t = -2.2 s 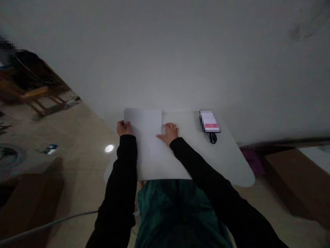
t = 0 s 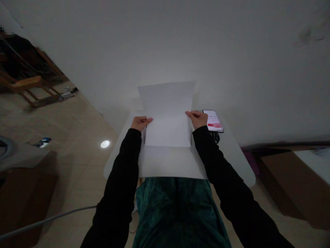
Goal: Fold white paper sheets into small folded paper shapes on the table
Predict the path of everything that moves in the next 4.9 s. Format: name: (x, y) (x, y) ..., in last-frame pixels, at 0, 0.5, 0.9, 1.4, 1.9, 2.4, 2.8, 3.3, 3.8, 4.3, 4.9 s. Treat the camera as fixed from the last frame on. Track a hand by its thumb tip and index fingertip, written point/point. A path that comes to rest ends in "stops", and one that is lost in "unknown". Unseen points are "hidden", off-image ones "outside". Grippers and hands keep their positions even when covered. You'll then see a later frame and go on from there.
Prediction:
white paper sheet: (168, 117) (169, 118) (175, 110) (184, 90) (173, 100) (167, 100) (167, 100) (167, 124) (164, 120) (167, 119) (172, 109)
left hand: (153, 119)/(145, 126) (156, 122)/(146, 127) (152, 117)/(150, 117) (159, 116)/(159, 120) (150, 113)/(149, 113) (145, 113)/(143, 113) (145, 113)/(139, 112) (142, 116)/(140, 113) (136, 109)/(138, 112) (136, 109)/(134, 103) (149, 114)/(144, 120)
right hand: (187, 111)/(188, 114) (186, 114)/(188, 115) (193, 109)/(192, 113) (187, 112)/(189, 118) (193, 110)/(194, 112) (191, 113)/(194, 110) (193, 111)/(196, 111) (196, 112)/(197, 109) (200, 105)/(190, 113) (188, 117)/(190, 116) (197, 108)/(197, 113)

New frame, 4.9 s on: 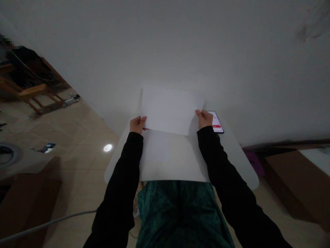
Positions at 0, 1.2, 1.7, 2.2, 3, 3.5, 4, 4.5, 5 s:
white paper sheet: (171, 111) (169, 114) (166, 109) (164, 112) (167, 117) (181, 118) stops
left hand: (148, 117)/(144, 123) (146, 117)/(145, 115) (144, 115)/(142, 110) (151, 117)/(153, 112) (161, 116)/(158, 115) (171, 115)/(168, 116) (172, 115)/(167, 111) (175, 117)/(171, 111) (174, 118)/(170, 113)
right hand: (196, 110)/(197, 114) (202, 105)/(191, 112) (192, 109)/(178, 111) unknown

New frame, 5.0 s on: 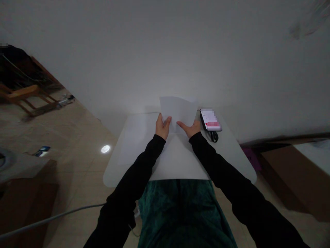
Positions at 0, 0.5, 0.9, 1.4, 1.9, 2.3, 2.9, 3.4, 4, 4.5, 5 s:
white paper sheet: (177, 116) (176, 117) (176, 115) (174, 117) (175, 118) (179, 121) (180, 121) (175, 118) (174, 117) (169, 115) (165, 113)
left hand: (172, 116)/(168, 112) (171, 116)/(170, 116) (169, 115)/(169, 116) (165, 114)/(163, 115) (166, 115)/(165, 117) (169, 117)/(167, 119) (170, 117)/(169, 118) (166, 115)/(164, 116) (163, 114)/(161, 116) (159, 113)/(157, 115) (155, 112)/(154, 116)
right hand: (177, 122)/(181, 119) (177, 123)/(181, 121) (175, 124)/(178, 122) (180, 118)/(183, 118) (187, 113)/(189, 112) (188, 114)/(191, 111) (198, 108)/(200, 109) (183, 115)/(183, 119) (180, 119)/(181, 124) (174, 122)/(175, 128) (170, 125)/(172, 131)

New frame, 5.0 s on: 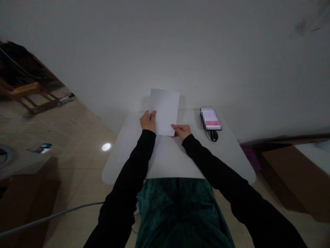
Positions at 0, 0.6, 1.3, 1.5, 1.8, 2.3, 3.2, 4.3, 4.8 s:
white paper sheet: (164, 112) (161, 110) (164, 109) (167, 111) (166, 113) (174, 127) (172, 133) (168, 130) (170, 132)
left hand: (155, 111)/(153, 115) (151, 110)/(151, 112) (155, 111)/(154, 111) (158, 113)/(158, 114) (159, 114)/(158, 114) (171, 119)/(172, 107) (176, 124)/(175, 125) (162, 117)/(162, 119) (172, 122)/(173, 122)
right hand: (170, 124)/(171, 130) (167, 126)/(169, 130) (177, 122)/(178, 129) (187, 116)/(184, 117) (179, 120)/(181, 119) (189, 119)/(184, 120) (178, 124)/(177, 125) (184, 119)/(183, 116) (176, 121)/(175, 124)

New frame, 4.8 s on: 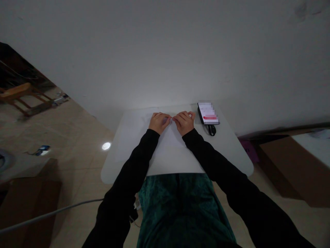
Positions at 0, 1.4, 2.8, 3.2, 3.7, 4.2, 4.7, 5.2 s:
white paper sheet: (168, 129) (169, 130) (167, 131) (167, 132) (167, 133) (165, 132) (172, 112) (164, 113)
left hand: (169, 118)/(170, 118) (160, 117)/(161, 115) (162, 119)/(162, 119) (167, 121)/(167, 121) (162, 122)/(162, 121) (145, 120)/(144, 121) (152, 113)/(153, 112) (154, 113)/(152, 116)
right hand: (173, 118)/(173, 120) (175, 118)/(176, 119) (174, 120)/(173, 120) (173, 120)/(171, 123) (175, 119)/(173, 121) (179, 118)/(179, 119) (190, 110)/(190, 111) (177, 116)/(181, 116)

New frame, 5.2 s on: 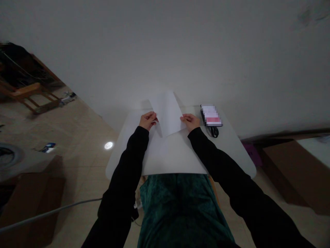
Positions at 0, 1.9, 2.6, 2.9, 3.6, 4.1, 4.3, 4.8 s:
white paper sheet: (167, 114) (162, 115) (170, 108) (168, 106) (168, 112) (170, 113) (177, 109) (170, 137)
left hand: (157, 113)/(156, 116) (160, 116)/(159, 117) (159, 115)/(159, 114) (161, 118)/(161, 116) (161, 114)/(159, 111) (163, 115)/(160, 110) (143, 105)/(140, 102) (165, 125)/(165, 116)
right hand: (180, 116)/(184, 116) (166, 130)/(173, 113) (185, 111)/(184, 110) (187, 110)/(183, 110) (181, 112)/(174, 117) (181, 113)/(181, 117) (185, 111)/(186, 118) (175, 134)/(174, 131)

